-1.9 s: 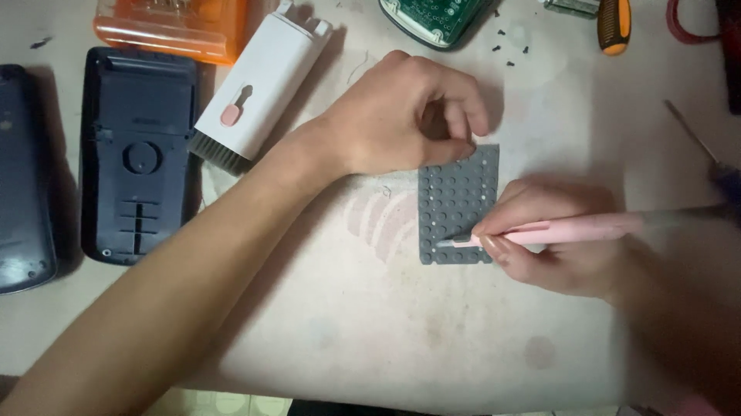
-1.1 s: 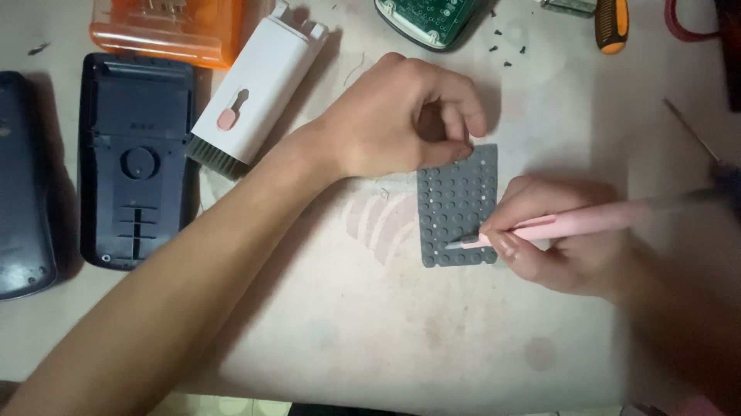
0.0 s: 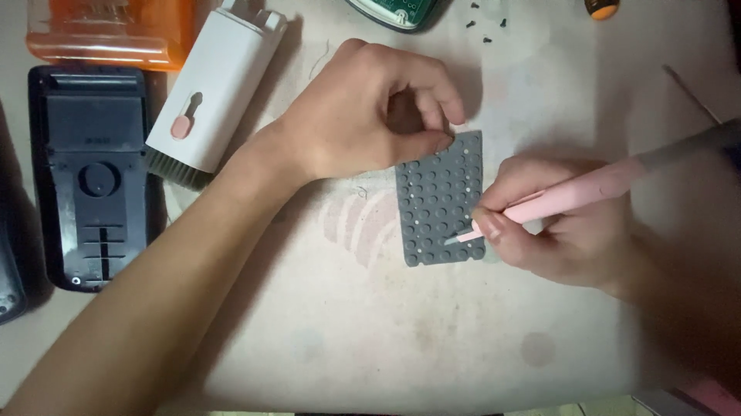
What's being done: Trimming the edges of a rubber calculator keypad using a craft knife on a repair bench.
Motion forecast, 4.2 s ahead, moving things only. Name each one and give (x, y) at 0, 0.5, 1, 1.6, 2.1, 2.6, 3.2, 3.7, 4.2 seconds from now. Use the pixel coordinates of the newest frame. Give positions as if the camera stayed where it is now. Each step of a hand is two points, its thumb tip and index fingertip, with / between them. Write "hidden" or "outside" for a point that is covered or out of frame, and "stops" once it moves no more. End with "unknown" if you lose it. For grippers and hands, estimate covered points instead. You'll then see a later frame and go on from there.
pink pen-shaped tool: (579, 192) (577, 183) (574, 172) (569, 184) (569, 185) (568, 196) (564, 197) (572, 182) (567, 186)
right hand: (479, 216)/(484, 224) (481, 207)/(486, 215) (483, 200)/(488, 206) (475, 217)/(477, 217) (474, 216)/(474, 210) (476, 218)/(486, 236) (473, 216)/(477, 219) (491, 202)/(489, 215) (483, 210)/(487, 218)

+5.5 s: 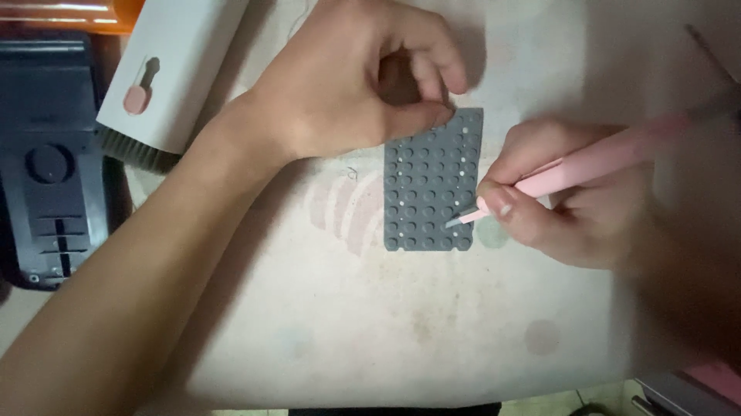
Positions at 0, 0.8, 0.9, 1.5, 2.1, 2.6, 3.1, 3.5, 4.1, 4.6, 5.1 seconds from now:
pink pen-shaped tool: (593, 162) (593, 164) (594, 163) (600, 141) (603, 148) (534, 117) (535, 141) (581, 127) (648, 162) (663, 209) (664, 236)
gray rubber calculator keypad: (431, 181) (432, 182) (432, 182) (433, 182) (437, 185) (420, 172) (411, 169) (413, 164) (424, 175) (432, 185) (433, 184)
left hand: (446, 116)/(456, 98) (450, 117)/(457, 100) (447, 117)/(457, 100) (452, 121)/(457, 100) (452, 119)/(463, 98) (433, 118)/(440, 94) (425, 127)/(434, 97) (432, 119)/(444, 91) (459, 116)/(467, 94) (471, 115)/(486, 98) (468, 114)/(481, 100)
right hand: (489, 190)/(497, 197) (491, 192)/(498, 199) (491, 192)/(498, 202) (509, 170)/(515, 177) (496, 182)/(508, 192) (470, 151)/(479, 161) (471, 160)/(473, 149) (512, 140)/(497, 144) (548, 171)/(545, 179) (548, 196)/(550, 203) (548, 217)/(555, 217)

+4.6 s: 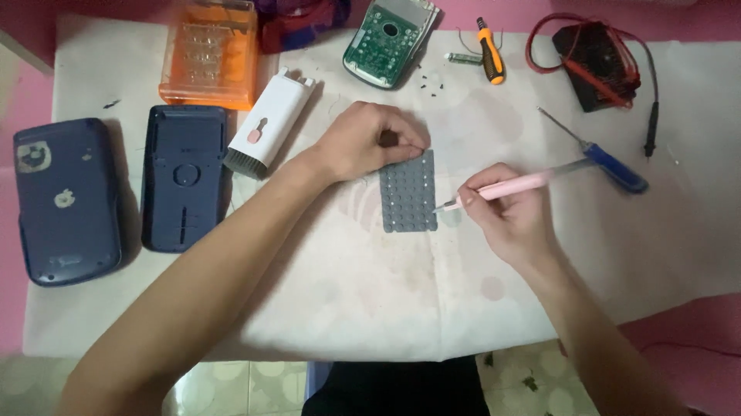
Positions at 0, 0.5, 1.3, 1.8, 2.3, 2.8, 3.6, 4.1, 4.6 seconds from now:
pink pen-shaped tool: (511, 186) (514, 198) (511, 201) (515, 199) (521, 200) (513, 202) (511, 202) (516, 201) (520, 201)
left hand: (423, 154)/(429, 147) (422, 154)/(427, 148) (421, 152)/(428, 146) (421, 153)/(427, 148) (420, 154)/(421, 154) (419, 151)/(421, 155) (419, 152)/(416, 156) (422, 153)/(422, 153) (422, 154)/(424, 150)
right hand: (464, 188)/(465, 191) (465, 197)/(468, 197) (461, 201)/(462, 204) (462, 198)/(465, 202) (472, 200)/(478, 201) (463, 209)/(469, 209) (459, 207)/(464, 209) (460, 206)/(467, 210) (470, 200)/(477, 207)

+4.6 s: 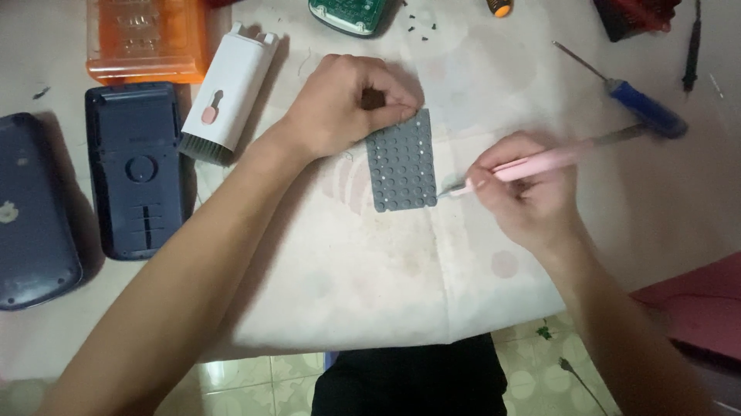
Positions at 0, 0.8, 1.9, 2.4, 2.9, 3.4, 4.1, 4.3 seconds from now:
pink pen-shaped tool: (534, 165) (517, 173) (520, 173) (518, 175) (517, 176) (524, 164) (501, 176) (502, 175)
right hand: (473, 169)/(481, 175) (449, 187)/(452, 185) (449, 186)/(453, 182) (448, 185)/(453, 184) (446, 190)/(450, 185) (455, 169)/(463, 177) (431, 190)/(436, 191) (429, 190)/(436, 185)

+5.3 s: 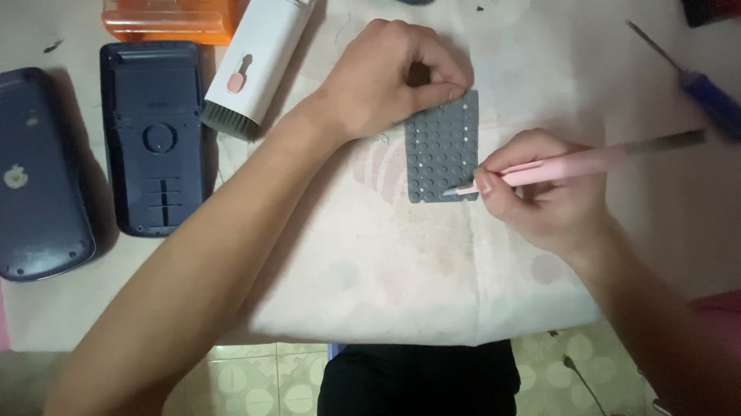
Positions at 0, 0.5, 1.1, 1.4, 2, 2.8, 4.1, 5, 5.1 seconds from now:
pink pen-shaped tool: (567, 165) (566, 166) (559, 174) (547, 178) (549, 175) (546, 180) (549, 181) (531, 189) (528, 188)
left hand: (457, 93)/(454, 102) (459, 93)/(456, 99) (460, 94)/(455, 100) (458, 92)/(451, 101) (458, 92)/(450, 101) (458, 93)/(458, 97) (463, 95)/(470, 86) stops
right hand: (475, 178)/(484, 174) (476, 173)/(485, 173) (472, 184)/(474, 177) (462, 188)/(464, 183) (466, 186)/(469, 179) (462, 189)/(465, 182) (469, 186)/(471, 185) (452, 193)/(450, 185) (453, 195)/(452, 184)

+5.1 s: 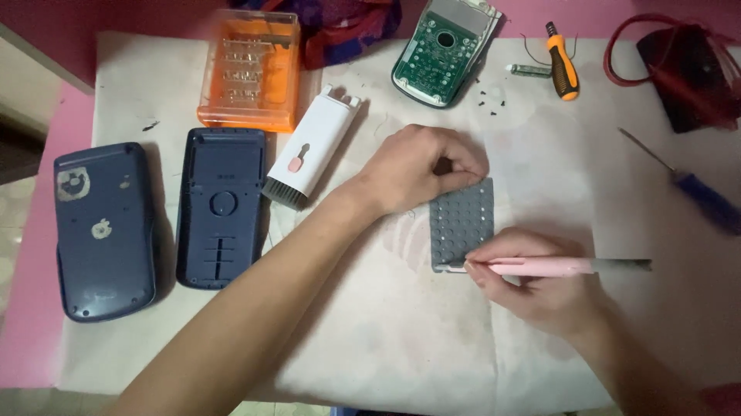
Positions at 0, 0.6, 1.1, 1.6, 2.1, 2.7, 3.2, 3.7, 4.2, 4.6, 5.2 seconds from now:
pink pen-shaped tool: (541, 267) (541, 269) (540, 270) (537, 270) (543, 269) (643, 107) (583, 114) (590, 114) (607, 101) (550, 130) (524, 171)
left hand: (481, 182)/(487, 176) (472, 182)/(478, 183) (475, 181)/(481, 179) (472, 182)/(478, 180) (483, 184)/(486, 179) (479, 180)/(483, 184) (485, 182)/(489, 179) (478, 154)/(495, 139) (439, 191)/(434, 178) (426, 191)/(422, 185) (422, 189)/(422, 192)
right hand: (473, 267)/(473, 258) (472, 271)/(473, 263) (473, 271)/(475, 263) (471, 268)/(471, 266) (470, 267)/(473, 260) (572, 108)/(577, 118) (550, 118)/(552, 137) (544, 142)/(645, 15) (614, 79)/(557, 93) (511, 139)/(489, 118) (478, 200)/(477, 174)

